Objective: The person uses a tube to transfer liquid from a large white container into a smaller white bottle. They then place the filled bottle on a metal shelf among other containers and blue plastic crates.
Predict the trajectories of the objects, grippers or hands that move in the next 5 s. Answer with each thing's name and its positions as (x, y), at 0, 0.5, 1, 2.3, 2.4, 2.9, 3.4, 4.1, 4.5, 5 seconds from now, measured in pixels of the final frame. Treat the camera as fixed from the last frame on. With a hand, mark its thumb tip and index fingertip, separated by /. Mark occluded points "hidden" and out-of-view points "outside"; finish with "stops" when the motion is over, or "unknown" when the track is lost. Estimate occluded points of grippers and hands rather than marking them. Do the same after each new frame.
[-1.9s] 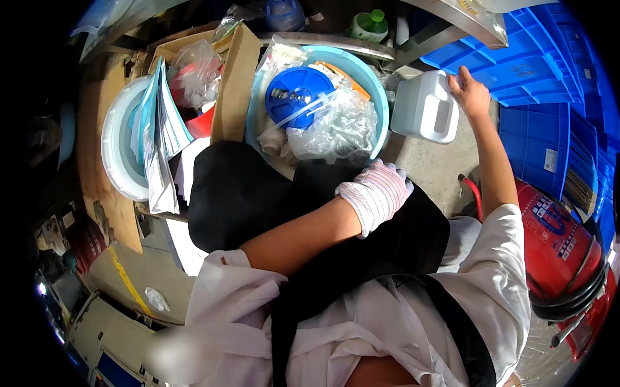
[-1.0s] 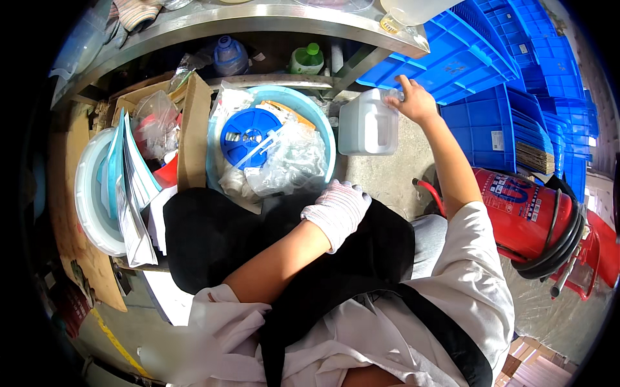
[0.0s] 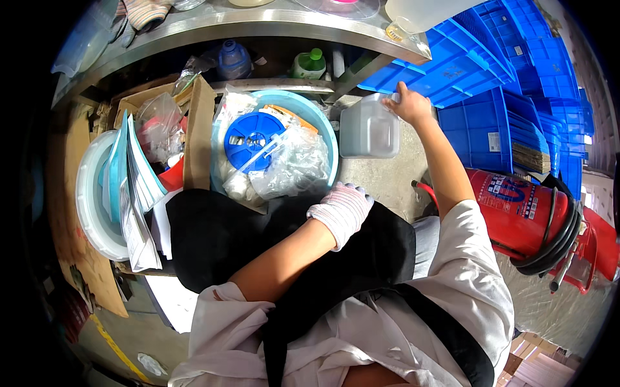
large white plastic jug with handle: (370, 128) (370, 128) (370, 128) (370, 128) (370, 128) (370, 128) (370, 128) (424, 154) (463, 127) (466, 113)
white screw cap: (394, 99) (394, 100) (397, 100) (404, 100) (389, 78) (294, 10) stops
left hand: (354, 214)/(360, 201) (355, 212)/(359, 200) (355, 213)/(360, 202) (358, 216)/(363, 202) (361, 215)/(365, 203) (386, 203)/(393, 190) (355, 216)/(357, 204) (387, 144)/(383, 120) (415, 112)/(412, 100) (417, 103)/(415, 99)
right hand: (387, 104)/(396, 90) (401, 105)/(391, 95) (396, 107)/(397, 93) (400, 106)/(404, 88) (386, 94)/(400, 67) (287, 30)/outside (381, 140)/(399, 132) (458, 146)/(470, 130) (500, 96)/(504, 82) (490, 55)/(491, 43)

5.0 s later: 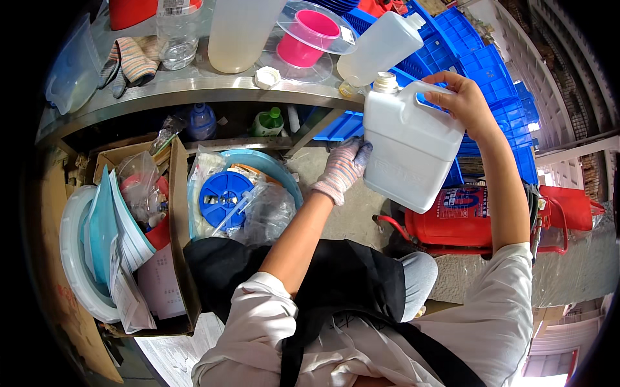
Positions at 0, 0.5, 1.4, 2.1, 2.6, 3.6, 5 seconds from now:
large white plastic jug with handle: (411, 145) (413, 148) (409, 147) (411, 148) (411, 147) (411, 148) (371, 184)
left hand: (368, 146)/(367, 143) (374, 151)/(372, 148) (371, 151)/(369, 148) (372, 152)/(371, 149) (372, 150)/(372, 149) (372, 151)/(371, 149) (341, 158)/(321, 141)
right hand: (425, 95)/(424, 83) (419, 93)/(418, 83) (409, 89)/(409, 80) (406, 88)/(408, 77) (405, 86)/(407, 76) (405, 88)/(407, 77) (400, 166)/(402, 161)

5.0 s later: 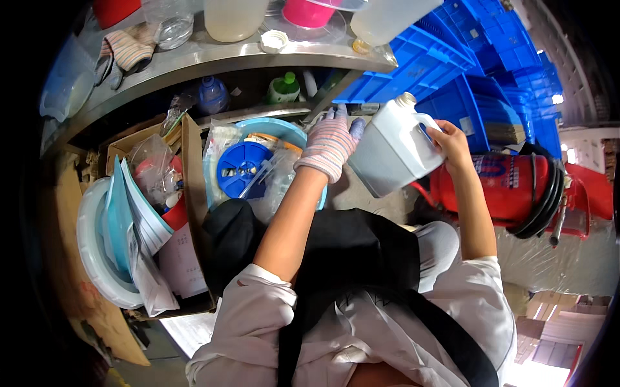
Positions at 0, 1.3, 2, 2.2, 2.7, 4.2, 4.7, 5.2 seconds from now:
large white plastic jug with handle: (395, 148) (365, 142) stops
white screw cap: (274, 41) (267, 43) (385, 114) (385, 113) (382, 115) hidden hidden (388, 115)
small clear measuring cup: (362, 45) (362, 45) (362, 45) (362, 45) (362, 45) (365, 44) (362, 46) (387, 43)
left hand: (362, 121)/(339, 103) (343, 185)/(338, 171) (348, 194)/(341, 174) (348, 193)/(340, 173) (350, 193)/(342, 174) (356, 194)/(349, 176) stops
right hand: (425, 128)/(427, 124) (252, 59)/(289, 30) (394, 118)/(389, 102) (393, 113)/(384, 101) (379, 119)/(381, 104) (358, 50)/(376, 44) (352, 47)/(374, 43) (376, 42)/(398, 39)

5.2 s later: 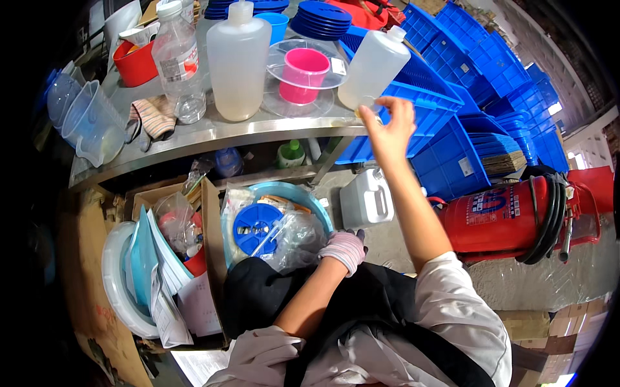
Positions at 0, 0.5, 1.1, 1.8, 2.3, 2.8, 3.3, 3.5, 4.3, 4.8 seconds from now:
small clear measuring cup: (366, 111) (424, 32) (415, 25) (404, 25) (400, 23) (397, 22) (415, 26) (435, 50) (348, 112) (354, 111)
left hand: (363, 247)/(356, 233) (367, 247)/(362, 235) (368, 246)/(362, 233) (369, 244)/(363, 232) (369, 243)/(364, 233) (370, 245)/(365, 234) (370, 246)/(364, 232) (368, 247)/(361, 232) (363, 261)/(359, 243) (340, 255)/(330, 239)
right hand: (360, 109)/(380, 102) (421, 36)/(431, 20) (417, 34)/(412, 13) (412, 34)/(395, 13) (409, 27)/(396, 14) (408, 26)/(395, 14) (418, 31)/(418, 12) (434, 51)/(441, 45) (338, 114)/(357, 108) (366, 146)/(383, 136)

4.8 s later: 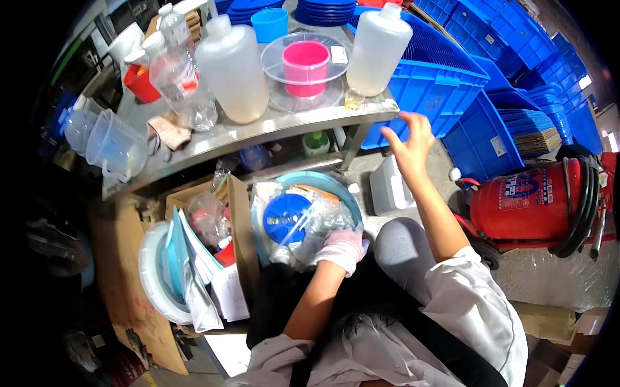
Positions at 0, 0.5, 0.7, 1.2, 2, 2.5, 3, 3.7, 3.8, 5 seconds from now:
translucent white open-neck bottle: (378, 51) (378, 51) (378, 51) (378, 51) (378, 51) (378, 51) (378, 51) (378, 49) (378, 50) (402, 137)
loose striped work glove: (168, 134) (168, 134) (168, 134) (168, 134) (171, 121) (178, 112) (171, 133) stops
left hand: (365, 243)/(357, 226) (321, 262)/(310, 244) (304, 279)/(289, 264) (302, 286)/(283, 270) (333, 285)/(309, 269) (341, 279)/(322, 256) (324, 295)/(304, 270) (319, 282)/(301, 262) (319, 282)/(302, 262) (329, 275)/(313, 257)
right hand: (383, 131)/(400, 119) (424, 115)/(429, 117) (407, 107)/(414, 109) (391, 130)/(403, 105) (176, 143)/(178, 143) (175, 151)/(169, 140) (377, 188)/(377, 187) (371, 77)/(399, 32) (368, 75)/(400, 32) (396, 157)/(421, 96)

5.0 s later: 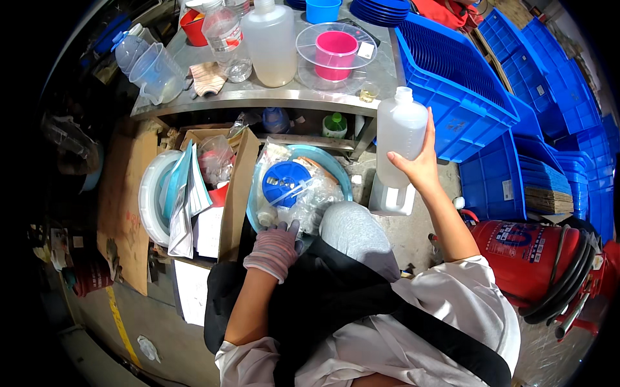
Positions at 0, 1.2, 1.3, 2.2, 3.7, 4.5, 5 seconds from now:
small clear measuring cup: (369, 92) (369, 92) (369, 92) (369, 92) (367, 93) (447, 41) (447, 26)
translucent white open-neck bottle: (400, 138) (392, 140) (392, 140) (401, 119) (407, 59) stops
right hand: (389, 155)/(433, 109) (385, 147)/(420, 103) (385, 147)/(420, 103) (391, 130)/(433, 84) (361, 98)/(385, 91) (438, 43)/(453, 37) (439, 29)/(449, 19)

